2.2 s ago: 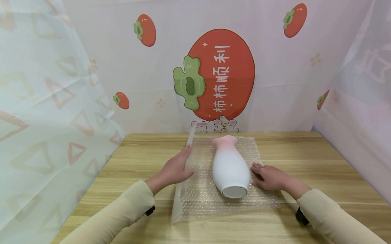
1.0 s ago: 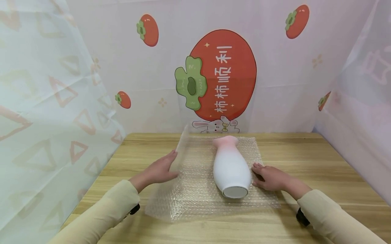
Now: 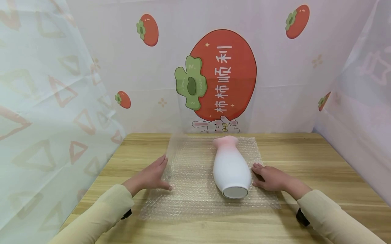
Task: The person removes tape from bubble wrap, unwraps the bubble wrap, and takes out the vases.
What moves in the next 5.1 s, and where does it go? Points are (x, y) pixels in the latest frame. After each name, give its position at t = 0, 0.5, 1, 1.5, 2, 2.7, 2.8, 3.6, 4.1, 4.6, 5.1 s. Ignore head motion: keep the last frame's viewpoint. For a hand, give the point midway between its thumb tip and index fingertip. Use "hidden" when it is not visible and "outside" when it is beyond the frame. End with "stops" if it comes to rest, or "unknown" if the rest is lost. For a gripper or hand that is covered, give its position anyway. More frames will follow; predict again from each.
left hand: (166, 174) (164, 177) (163, 177) (163, 176) (166, 175) (167, 178) (167, 177) (192, 146) (211, 144) (220, 147) (223, 144)

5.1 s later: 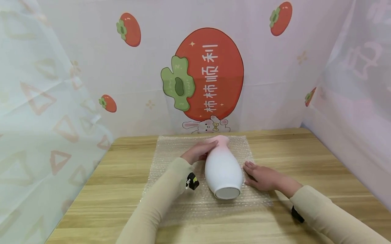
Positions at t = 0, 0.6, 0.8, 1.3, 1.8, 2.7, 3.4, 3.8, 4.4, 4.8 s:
pink and white vase: (223, 168) (224, 168) (225, 168) (224, 168) (225, 169) (225, 169) (221, 170) (211, 167) (202, 163) (196, 158)
left hand: (213, 144) (219, 145) (219, 145) (219, 145) (220, 146) (216, 143) (214, 143) (202, 140) (188, 134) (180, 130)

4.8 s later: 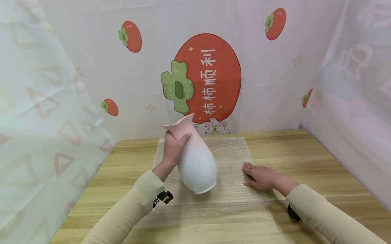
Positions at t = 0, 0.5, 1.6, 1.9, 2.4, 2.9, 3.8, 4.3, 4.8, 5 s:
pink and white vase: (195, 158) (184, 154) (157, 147) (147, 146) (129, 146) (116, 147) (97, 152) (95, 155) stops
left hand: (180, 131) (175, 132) (149, 131) (137, 129) (117, 129) (103, 130) (83, 136) (82, 138) stops

